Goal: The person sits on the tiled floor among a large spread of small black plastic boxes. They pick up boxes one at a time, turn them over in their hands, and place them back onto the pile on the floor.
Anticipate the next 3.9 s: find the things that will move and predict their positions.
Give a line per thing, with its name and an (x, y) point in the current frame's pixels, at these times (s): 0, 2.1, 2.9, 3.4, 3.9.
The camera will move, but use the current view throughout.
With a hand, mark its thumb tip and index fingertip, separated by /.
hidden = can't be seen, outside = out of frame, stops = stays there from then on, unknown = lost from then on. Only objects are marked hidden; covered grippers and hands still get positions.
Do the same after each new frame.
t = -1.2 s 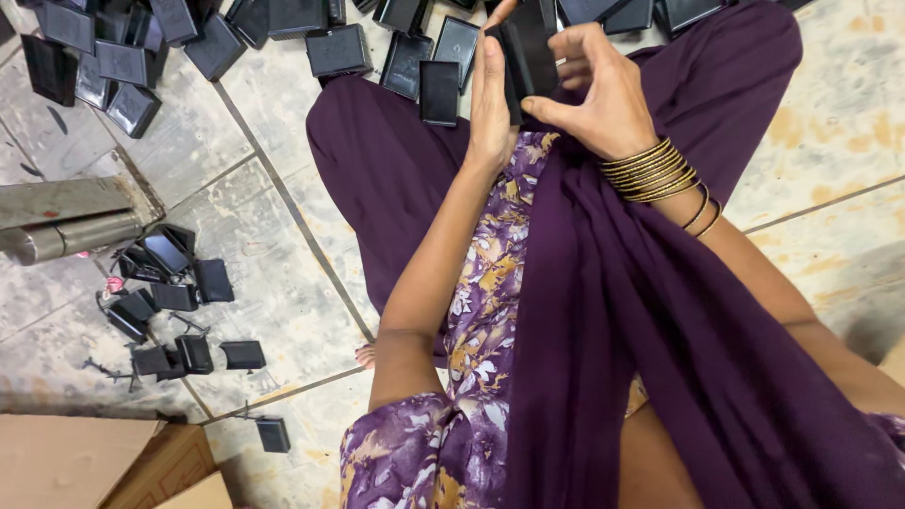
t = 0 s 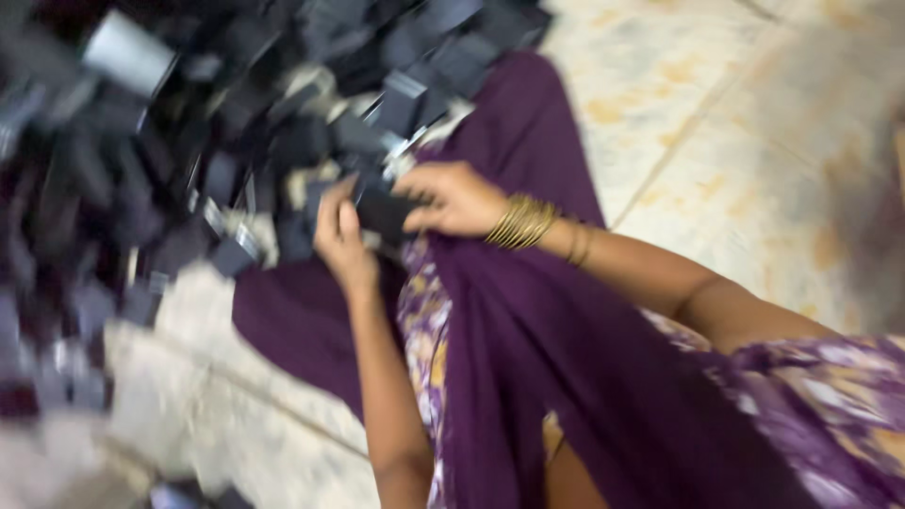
black plastic box half: hidden (365, 214) (356, 200) (355, 176) (356, 195)
black plastic box half: hidden hidden (369, 189) (365, 164) (362, 174)
left hand: (349, 200)/(355, 183) (315, 201)/(330, 174) (318, 186)/(339, 154) (322, 188)/(328, 147) (311, 193)/(319, 155)
right hand: (408, 226)/(396, 187) (374, 92)/(356, 68) (382, 217)/(360, 179) (375, 200)/(369, 150) (389, 211)/(362, 160)

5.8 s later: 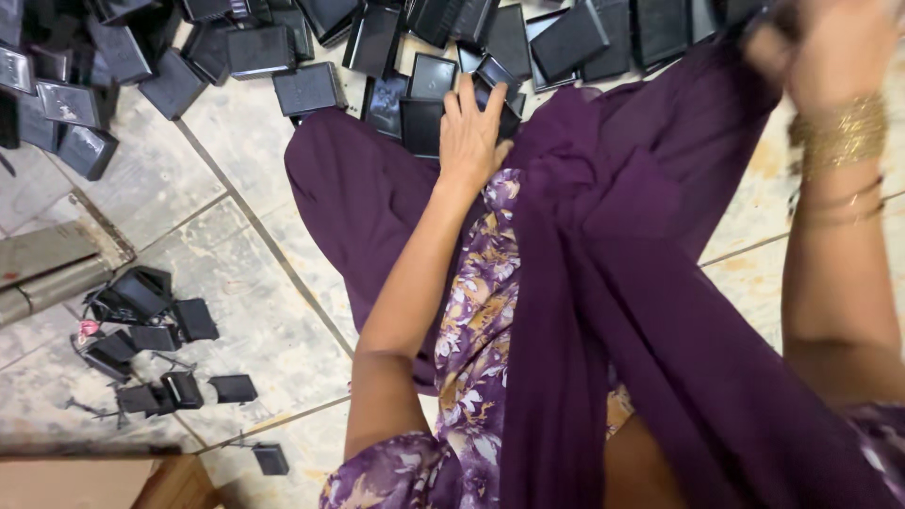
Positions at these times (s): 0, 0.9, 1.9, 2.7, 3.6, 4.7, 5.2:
black plastic box half: (495, 106) (451, 108) (459, 100) (492, 99) (509, 111) hidden hidden
black plastic box half: hidden hidden (577, 43) hidden (527, 103) hidden hidden
left hand: (504, 143)/(498, 79) (434, 83)/(471, 59) (431, 92)/(426, 49) (475, 96)/(465, 40) (493, 129)/(483, 56) (633, 263)/(642, 257) (446, 64)/(454, 59)
right hand: (737, 69)/(785, 24) (501, 168)/(465, 137) (545, 75)/(557, 30) (880, 43)/outside (534, 144)/(546, 71) unknown

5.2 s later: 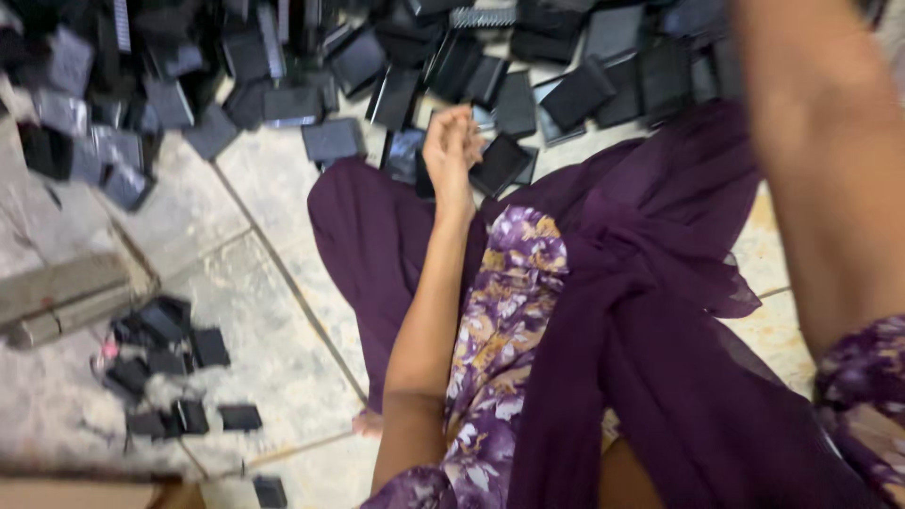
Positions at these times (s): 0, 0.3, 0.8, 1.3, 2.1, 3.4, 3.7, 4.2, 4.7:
black plastic box half: (426, 173) (426, 173) (460, 157) (472, 147) (495, 149) (481, 191) (494, 185) hidden hidden
black plastic box half: hidden hidden (698, 130) (621, 107) (518, 125) (484, 166) (494, 167) hidden hidden
left hand: (458, 116)/(466, 111) (375, 126)/(372, 125) (471, 159)/(438, 115) (469, 117)/(467, 102) (466, 110)/(484, 76) (414, 129)/(452, 146) (416, 118)/(443, 139) (304, 131)/(325, 114) (404, 133)/(398, 130)

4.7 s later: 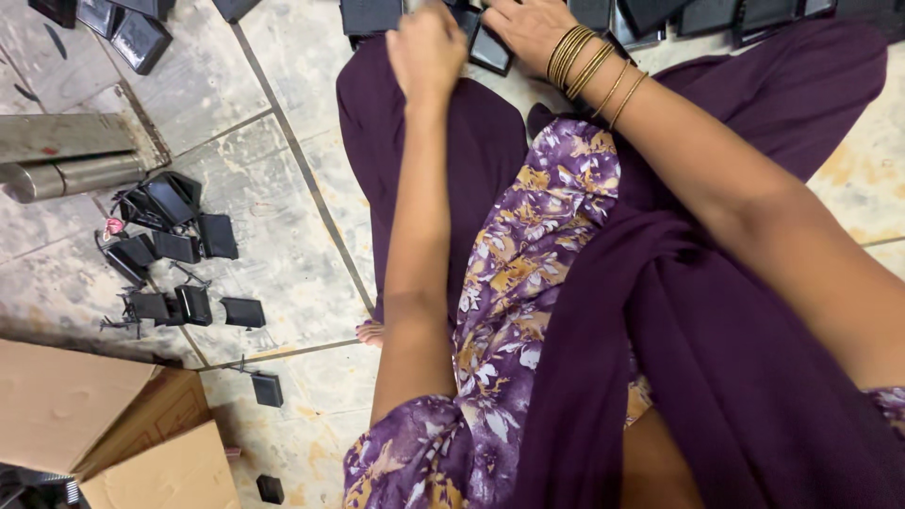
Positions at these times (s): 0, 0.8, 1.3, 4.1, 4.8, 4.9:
black plastic box half: (455, 17) (543, 22) (534, 11) hidden hidden hidden
black plastic box half: hidden (564, 22) outside hidden hidden hidden
black plastic box half: hidden hidden hidden (659, 11) (636, 7) (625, 9)
left hand: (448, 31)/(441, 27) (521, 18)/outside outside (515, 1)/outside (552, 83)/(533, 71) (542, 63)/(540, 57)
right hand: (502, 39)/(478, 16) (557, 30)/outside (558, 23)/outside (648, 41)/(694, 2) (623, 55)/(655, 1) (616, 61)/(645, 7)

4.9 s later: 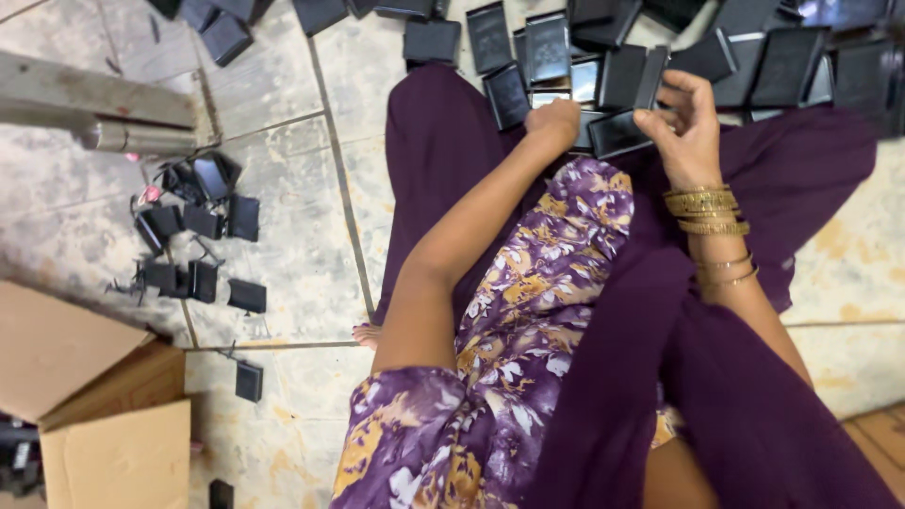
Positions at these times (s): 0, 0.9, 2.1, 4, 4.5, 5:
black plastic box half: (651, 78) (664, 54) (609, 72) hidden hidden hidden
black plastic box half: (583, 127) (615, 56) (598, 70) hidden hidden hidden
left hand: (570, 118)/(569, 113) (590, 49)/(597, 12) (572, 64)/(597, 39) (438, 28)/(446, 33) (467, 31)/(496, 35) (465, 16)/(500, 15)
right hand: (638, 120)/(669, 79) (659, 90)/(667, 51) (589, 114)/(636, 44) unknown

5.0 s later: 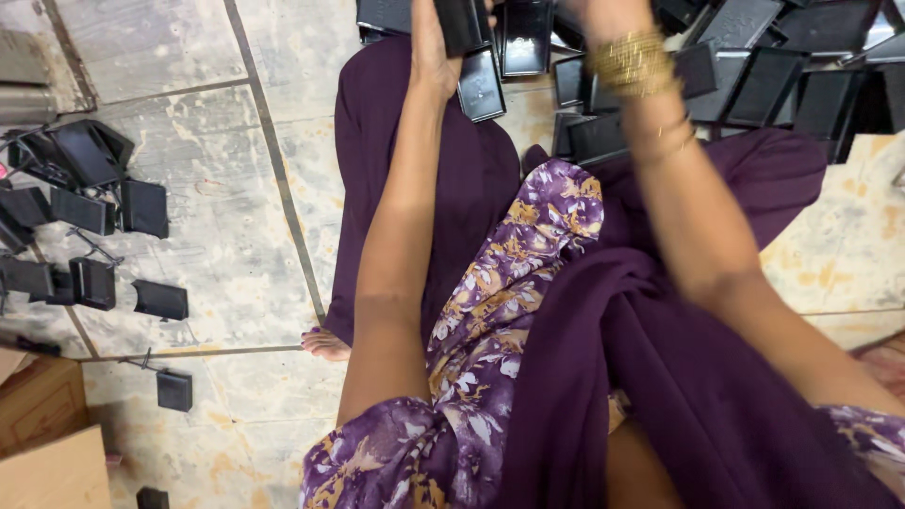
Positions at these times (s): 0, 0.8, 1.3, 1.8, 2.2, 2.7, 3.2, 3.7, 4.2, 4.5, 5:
black plastic box half: (462, 24) (537, 35) (551, 65) (570, 110) hidden hidden hidden hidden hidden hidden hidden
black plastic box half: hidden (560, 33) (564, 60) (579, 108) hidden hidden hidden hidden hidden hidden hidden
black plastic box half: hidden hidden hidden hidden hidden hidden (523, 28) outside (554, 35) (554, 39) (523, 81)
black plastic box half: hidden hidden hidden hidden (607, 76) (607, 76) (607, 76) (606, 83) (588, 43) (583, 49) (543, 84)
left hand: outside outside outside (549, 11)/(552, 44) outside outside (513, 11)/(501, 11) (484, 2)/outside (540, 7)/outside (537, 13)/outside outside/(491, 37)

